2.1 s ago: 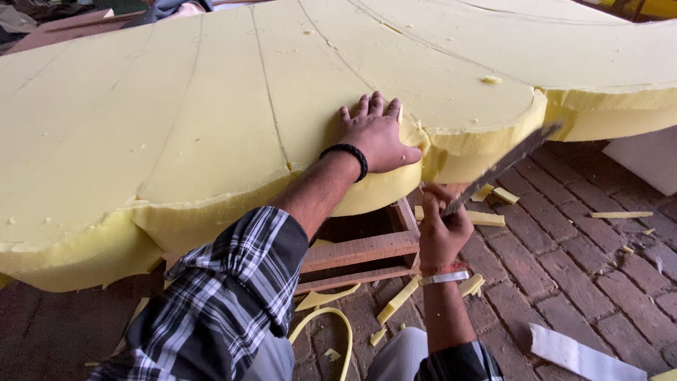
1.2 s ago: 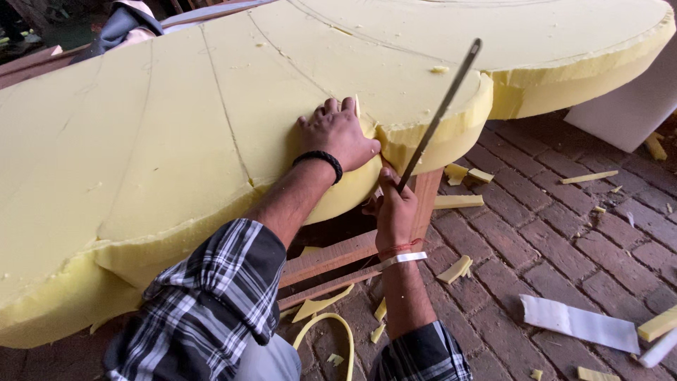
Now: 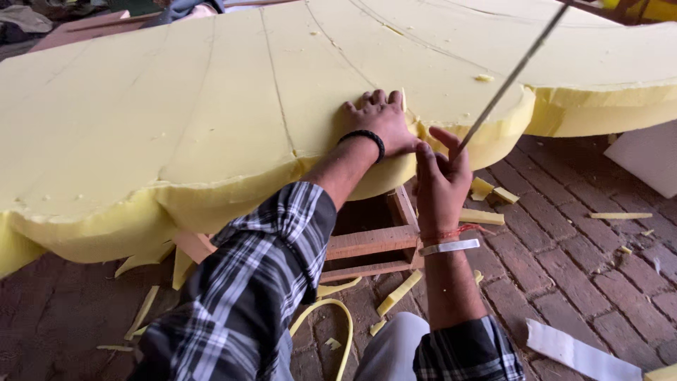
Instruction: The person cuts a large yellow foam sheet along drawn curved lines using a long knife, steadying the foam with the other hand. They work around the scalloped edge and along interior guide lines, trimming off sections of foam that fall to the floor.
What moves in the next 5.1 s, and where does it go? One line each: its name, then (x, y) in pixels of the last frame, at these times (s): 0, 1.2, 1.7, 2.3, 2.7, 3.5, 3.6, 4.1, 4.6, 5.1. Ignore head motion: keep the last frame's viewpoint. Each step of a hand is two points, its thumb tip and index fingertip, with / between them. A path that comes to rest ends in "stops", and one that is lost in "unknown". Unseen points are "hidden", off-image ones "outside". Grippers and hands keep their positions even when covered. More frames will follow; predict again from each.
long metal saw-blade knife: (508, 85) (392, 72) (257, 64) (257, 128) (283, 134) (245, 56) (248, 57) (248, 59) (249, 63) (254, 78)
small tapered yellow foam sliver: (403, 99) (175, 162) (176, 169) (151, 222) (163, 236) (40, 141) stops
left hand: (420, 145)/(394, 99) (222, 194)/(173, 145) (215, 194)/(173, 149) (162, 203)/(173, 198) (179, 229)/(199, 244) (222, 110)/(209, 89) (225, 113)/(211, 92) (226, 113)/(213, 94) stops
right hand: (423, 144)/(429, 131) (374, 154)/(397, 131) (286, 101)/(289, 75) (276, 166)/(283, 144) (303, 178)/(301, 166) (252, 87)/(259, 71) (253, 82)/(258, 67) (257, 80)/(259, 69) (258, 84)/(259, 76) (262, 99)/(263, 87)

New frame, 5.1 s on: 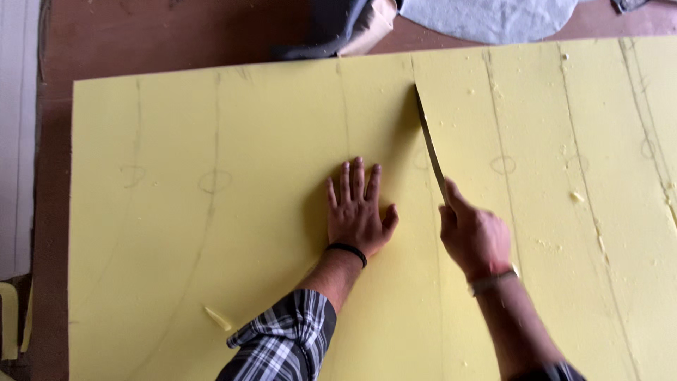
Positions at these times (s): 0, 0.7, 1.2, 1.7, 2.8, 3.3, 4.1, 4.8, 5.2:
long metal saw-blade knife: (431, 146) (439, 204) (446, 261) (445, 289) outside outside outside (439, 187) (429, 100)
left hand: (391, 207)/(373, 164) (392, 204)/(374, 162) (394, 199)/(377, 156) (381, 334)/(369, 285) (379, 309)/(369, 264) (376, 301)/(367, 258) (371, 295)/(361, 253) (392, 199)/(374, 151) (387, 194)/(368, 148)
right hand: (442, 201)/(444, 174) (447, 270)/(451, 241) (452, 325)/(459, 296) (449, 365)/(456, 335) outside outside outside (446, 262)/(456, 229) (441, 157)/(442, 124)

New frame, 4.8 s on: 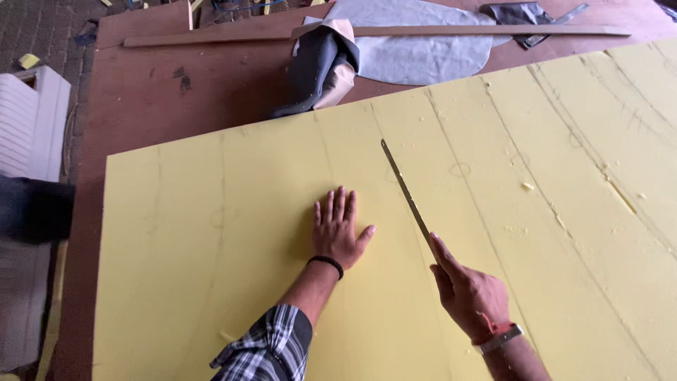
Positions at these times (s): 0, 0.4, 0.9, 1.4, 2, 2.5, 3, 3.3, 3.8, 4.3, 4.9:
long metal saw-blade knife: (410, 201) (389, 135) (378, 125) (379, 132) (388, 154) (405, 198) (412, 213) (421, 240) (439, 311) (441, 353) outside
left hand: (375, 223)/(352, 183) (370, 219)/(346, 181) (369, 221)/(343, 182) (370, 220)/(345, 182) (371, 220)/(344, 182) (372, 217)/(347, 178) (374, 214)/(348, 174) (376, 211)/(350, 171) (375, 211)/(353, 171) (405, 342)/(391, 292) (401, 369)/(399, 318)
right hand: (432, 269)/(432, 235) (410, 179)/(404, 152) (396, 165)/(391, 142) (394, 167)/(391, 147) (403, 188)/(396, 164) (420, 233)/(414, 204) (428, 266)/(424, 236) (437, 294)/(432, 263) (452, 370)/(452, 330) outside/(452, 378) outside

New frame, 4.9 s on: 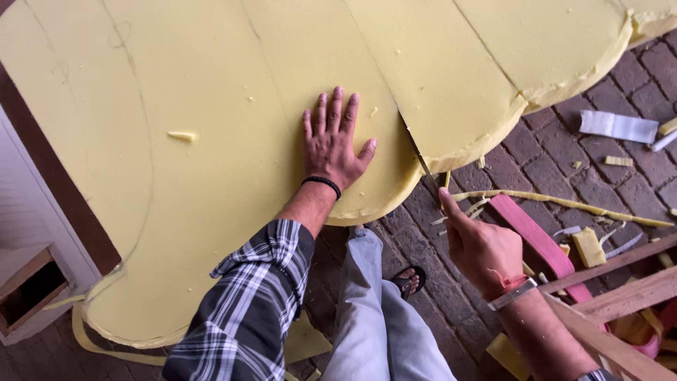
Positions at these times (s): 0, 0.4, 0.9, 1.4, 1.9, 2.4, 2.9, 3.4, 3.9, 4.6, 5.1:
long metal saw-blade knife: (422, 161) (422, 175) (419, 185) (446, 238) (461, 126) outside outside outside outside outside outside
left hand: (372, 141)/(353, 91) (363, 132)/(344, 85) (358, 130)/(339, 80) (364, 133)/(345, 84) (375, 148)/(355, 99) (394, 173)/(376, 131) outside outside outside outside outside
right hand: (447, 211)/(437, 180) (444, 232)/(439, 202) (445, 242)/(440, 215) (473, 302)/(472, 271) (459, 201)/(472, 188) outside (404, 27)/outside (397, 30)/(407, 1) outside outside outside

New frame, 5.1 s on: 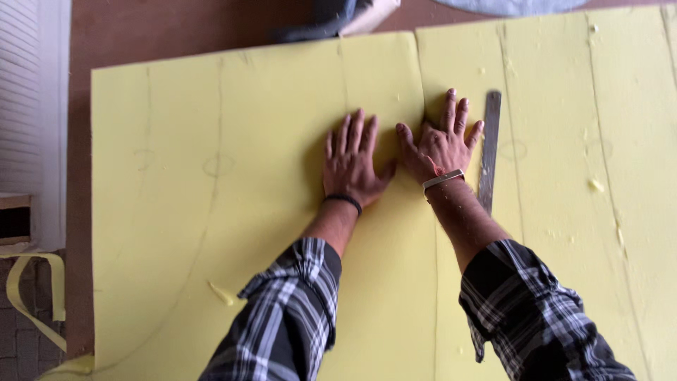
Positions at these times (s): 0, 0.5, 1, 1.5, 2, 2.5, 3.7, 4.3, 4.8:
long metal saw-blade knife: (488, 164) (488, 164) (488, 164) (488, 164) (488, 164) (488, 164) (488, 164) (499, 167) (505, 171)
left hand: (395, 160)/(373, 108) (411, 169)/(389, 119) (421, 233)/(406, 185) (409, 308)/(393, 265) (400, 316)/(387, 278) (389, 307)/(377, 272) (400, 329)/(386, 285) (405, 349)/(392, 300) (319, 196)/(294, 158)
right hand: (396, 126)/(425, 126) (418, 249)/(443, 236) (425, 302)/(445, 288) (413, 378)/(438, 359) outside outside (442, 340)/(494, 316) (481, 217)/(500, 220) (490, 219)/(507, 222)

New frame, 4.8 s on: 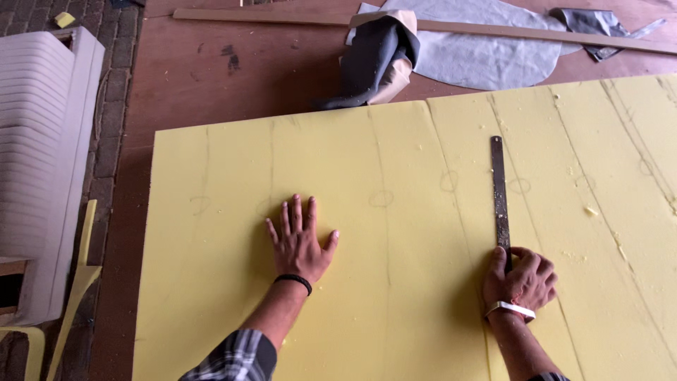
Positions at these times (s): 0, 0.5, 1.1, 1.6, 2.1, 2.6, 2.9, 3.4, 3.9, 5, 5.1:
long metal saw-blade knife: (500, 206) (452, 145) (425, 101) (463, 108) (372, 164) (390, 134) (387, 135) (386, 144) (391, 150) (406, 196) (407, 210)
crumpled dark grey and beige fabric: (378, 58) (378, 58) (380, 56) (444, 38) (439, 57) stops
left hand: (333, 235)/(309, 199) (320, 234)/(306, 202) (321, 241)/(305, 206) (322, 243)/(306, 209) (321, 242)/(306, 209) (322, 242)/(306, 209) (322, 242)/(306, 209) (321, 241)/(306, 208) (323, 238)/(308, 205) (329, 236)/(312, 202) (330, 234)/(313, 200)
right hand: (496, 249)/(512, 251) (460, 202)/(457, 198) (427, 92)/(418, 93) (468, 126)/(461, 139) (390, 207)/(389, 204) (401, 171)/(403, 147) (396, 171)/(398, 148) (393, 182)/(393, 158) (397, 193)/(394, 168) (406, 264)/(408, 235) (407, 275)/(412, 244)

